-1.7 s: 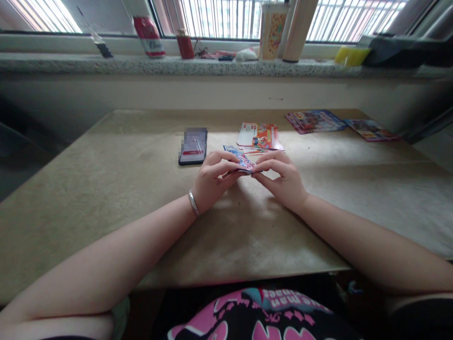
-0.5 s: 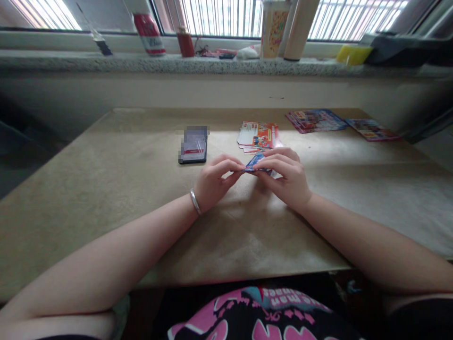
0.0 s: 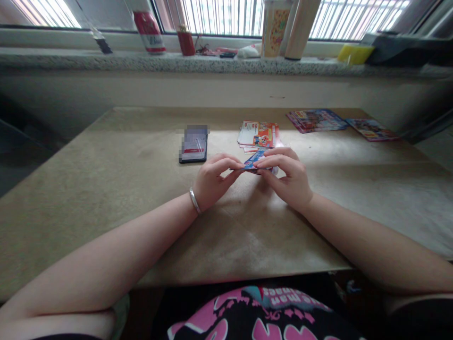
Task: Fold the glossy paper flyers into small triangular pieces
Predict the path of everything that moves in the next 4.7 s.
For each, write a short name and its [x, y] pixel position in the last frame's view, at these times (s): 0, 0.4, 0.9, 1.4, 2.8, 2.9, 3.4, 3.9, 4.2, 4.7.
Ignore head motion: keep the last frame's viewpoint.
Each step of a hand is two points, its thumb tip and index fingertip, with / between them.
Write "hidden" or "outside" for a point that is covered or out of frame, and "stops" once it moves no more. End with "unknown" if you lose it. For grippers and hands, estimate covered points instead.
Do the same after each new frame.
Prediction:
right hand: [260, 170]/[257, 168] [256, 174]/[254, 171] [255, 175]/[253, 174] [253, 176]/[252, 177] [254, 176]/[253, 177] [255, 176]/[254, 177] [257, 175]/[256, 176] [258, 174]/[256, 175] [264, 167]/[258, 164] [259, 170]/[256, 170]

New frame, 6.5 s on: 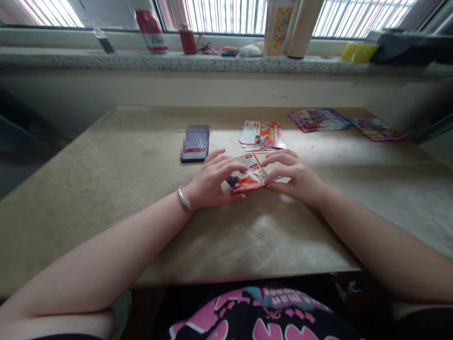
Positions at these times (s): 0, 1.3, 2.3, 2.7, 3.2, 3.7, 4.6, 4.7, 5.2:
left hand: [245, 197]/[246, 172] [247, 197]/[252, 190] [246, 194]/[252, 190] [245, 198]/[252, 190] [249, 196]/[252, 190] [250, 196]/[254, 190] [243, 196]/[249, 192] [243, 196]/[249, 191] [242, 194]/[250, 188]
right hand: [268, 183]/[267, 185] [262, 189]/[257, 188] [259, 172]/[264, 170] [266, 179]/[266, 179] [262, 179]/[260, 177] [258, 177]/[259, 175] [259, 172]/[263, 167] [259, 172]/[264, 169] [257, 178]/[266, 174]

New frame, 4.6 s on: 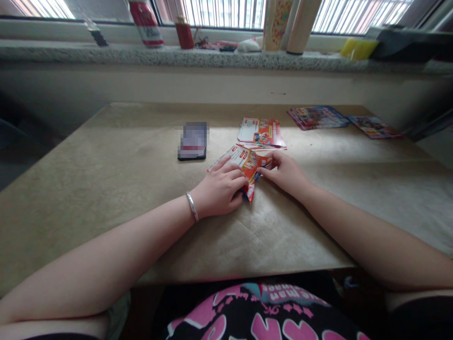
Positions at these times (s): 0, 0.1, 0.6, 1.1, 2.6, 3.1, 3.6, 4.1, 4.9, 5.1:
folded blue and red glossy flyer: [248, 166] [248, 166] [247, 165] [250, 167] [245, 166] [245, 166] [246, 166] [249, 173] [246, 178] [245, 179]
left hand: [241, 194]/[247, 190] [242, 194]/[248, 189] [241, 192]/[249, 186] [244, 193]/[250, 189] [245, 195]/[249, 190] [246, 194]/[250, 190] [246, 193]/[251, 189] [246, 191]/[252, 177] [246, 190]/[254, 152] [245, 187]/[254, 150]
right hand: [258, 170]/[262, 165] [257, 170]/[262, 167] [255, 176]/[264, 172] [265, 175]/[257, 169] [257, 176]/[258, 178] [260, 172]/[257, 171] [257, 169]/[259, 168] [257, 167]/[261, 158] [255, 170]/[260, 173] [254, 172]/[261, 174]

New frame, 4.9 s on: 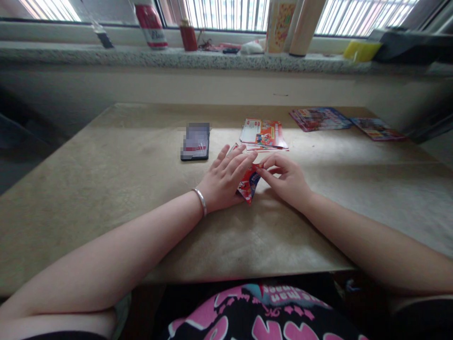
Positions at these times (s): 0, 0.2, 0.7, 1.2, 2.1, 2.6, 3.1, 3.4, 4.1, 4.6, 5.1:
folded blue and red glossy flyer: [249, 179] [248, 180] [246, 179] [246, 175] [250, 171] [250, 169] [252, 168] [252, 169] [252, 168] [251, 166] [251, 164]
left hand: [249, 191]/[258, 153] [248, 188]/[258, 152] [250, 191]/[255, 151] [250, 189]/[251, 147] [247, 185]/[253, 146] [248, 190]/[254, 167] [250, 192]/[251, 167] [250, 197]/[252, 175] [251, 200]/[258, 181] [247, 189]/[249, 181] [242, 180]/[249, 164]

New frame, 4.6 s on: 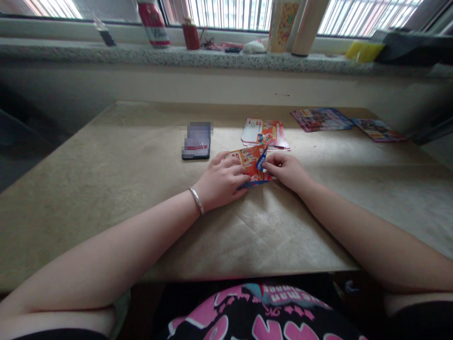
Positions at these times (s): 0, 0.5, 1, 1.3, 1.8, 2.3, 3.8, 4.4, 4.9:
folded blue and red glossy flyer: [252, 165] [253, 163] [248, 175] [249, 174] [249, 168] [249, 168] [249, 164] stops
left hand: [249, 189]/[250, 180] [243, 180]/[250, 164] [247, 184]/[252, 146] [248, 183]/[250, 156] [251, 179]/[249, 154] [248, 179]/[250, 156] [251, 168]/[251, 157] [246, 163]/[254, 156] [250, 166]/[253, 152]
right hand: [261, 165]/[264, 168] [263, 167]/[266, 170] [261, 174]/[260, 176] [262, 174]/[259, 171] [257, 177]/[252, 160] [258, 172]/[251, 162] [260, 169]/[255, 162] [261, 165]/[262, 154] [259, 166]/[257, 159]

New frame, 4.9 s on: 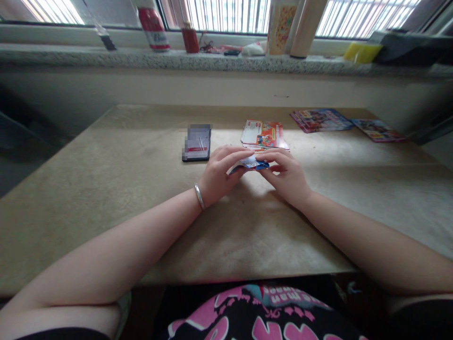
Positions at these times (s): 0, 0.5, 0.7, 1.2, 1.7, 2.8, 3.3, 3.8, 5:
folded blue and red glossy flyer: [251, 164] [253, 168] [252, 168] [251, 166] [253, 162] [258, 158] [257, 155] [257, 155] [254, 167]
left hand: [249, 168]/[253, 154] [246, 165]/[247, 167] [246, 165]/[247, 167] [250, 171]/[250, 162] [248, 168]/[251, 172] [249, 169]/[247, 168] [246, 167]/[243, 165] stops
right hand: [258, 168]/[257, 161] [259, 171]/[257, 170] [259, 172]/[257, 169] [262, 170]/[257, 169] [260, 169]/[259, 161] [263, 168]/[264, 168] [264, 168]/[264, 166] [262, 168]/[260, 163] [250, 166]/[247, 164]

